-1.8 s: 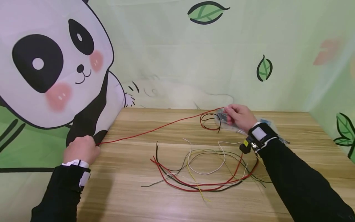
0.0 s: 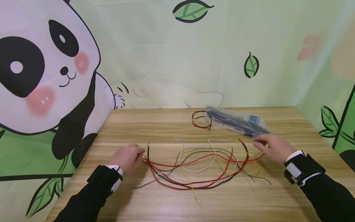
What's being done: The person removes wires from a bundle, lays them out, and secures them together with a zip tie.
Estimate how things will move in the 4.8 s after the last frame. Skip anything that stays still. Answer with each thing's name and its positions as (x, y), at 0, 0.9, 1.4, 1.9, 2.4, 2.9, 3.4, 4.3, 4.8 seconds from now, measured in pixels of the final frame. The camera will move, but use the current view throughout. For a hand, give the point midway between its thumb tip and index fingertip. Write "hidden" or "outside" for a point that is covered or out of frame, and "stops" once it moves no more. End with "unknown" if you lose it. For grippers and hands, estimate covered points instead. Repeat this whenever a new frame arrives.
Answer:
black wire: (202, 113) (201, 112) (190, 125) (185, 123) (202, 122) (219, 123) (202, 137) (196, 163) (196, 163)
short red wire: (195, 124) (193, 122) (190, 128) (179, 129) (167, 126) stops
left hand: (145, 150) (182, 125) (185, 123) (171, 126) (161, 127) (166, 119) (136, 136) (137, 159) (141, 159)
right hand: (243, 141) (201, 110) (187, 124) (192, 124) (233, 124) (261, 129) (257, 139) (244, 153) (241, 153)

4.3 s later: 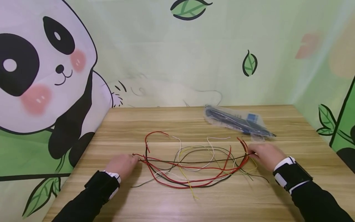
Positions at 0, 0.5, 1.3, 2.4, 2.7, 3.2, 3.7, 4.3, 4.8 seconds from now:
short red wire: (151, 133) (151, 133) (151, 134) (166, 126) (171, 125) (184, 149) (188, 159) (193, 163) (193, 166)
left hand: (135, 158) (139, 159) (147, 146) (163, 127) (163, 128) (174, 144) (177, 149) (168, 160) (167, 159)
right hand: (242, 152) (239, 152) (188, 133) (168, 129) (178, 128) (189, 151) (189, 160) (208, 158) (211, 160)

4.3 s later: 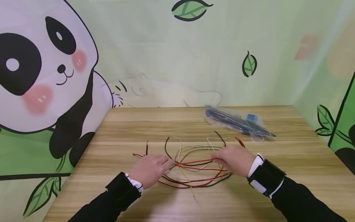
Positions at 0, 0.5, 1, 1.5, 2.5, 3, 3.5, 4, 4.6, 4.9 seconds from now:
short red wire: (194, 162) (194, 166) (198, 170) (198, 170) (198, 170) (198, 170) (198, 170) (198, 170) hidden hidden
black zip tie: hidden hidden hidden (277, 137) hidden hidden hidden (197, 134) (190, 126) (189, 117)
left hand: (169, 159) (168, 158) (170, 160) (152, 158) (150, 160) (150, 160) (152, 159) (187, 141) (189, 135) (188, 124)
right hand: (208, 158) (211, 160) (226, 147) (274, 133) unknown

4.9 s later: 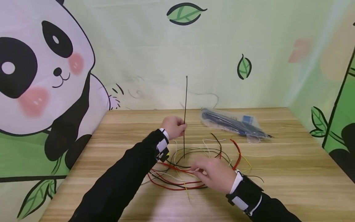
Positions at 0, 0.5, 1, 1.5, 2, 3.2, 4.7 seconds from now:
black zip tie: (185, 118) (183, 112) (186, 120) (183, 133) (188, 149) (188, 147) (192, 163)
left hand: (184, 126) (184, 120) (185, 125) (183, 134) (186, 146) (186, 147) (190, 142)
right hand: (189, 168) (193, 185) (196, 192) (197, 191) (196, 189) (191, 172) (191, 143)

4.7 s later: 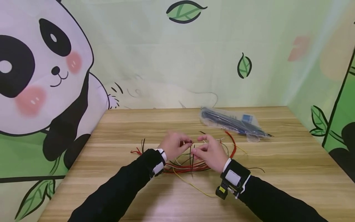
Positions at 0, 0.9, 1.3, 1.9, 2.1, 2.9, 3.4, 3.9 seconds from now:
black zip tie: (192, 163) (190, 163) (190, 163) (191, 162) (191, 161) (192, 156) (190, 145) (187, 142)
left hand: (189, 141) (189, 145) (189, 145) (188, 147) (189, 147) (189, 149) (187, 157) (186, 153)
right hand: (191, 142) (187, 144) (187, 144) (188, 144) (189, 143) (189, 135) (189, 120) (184, 148)

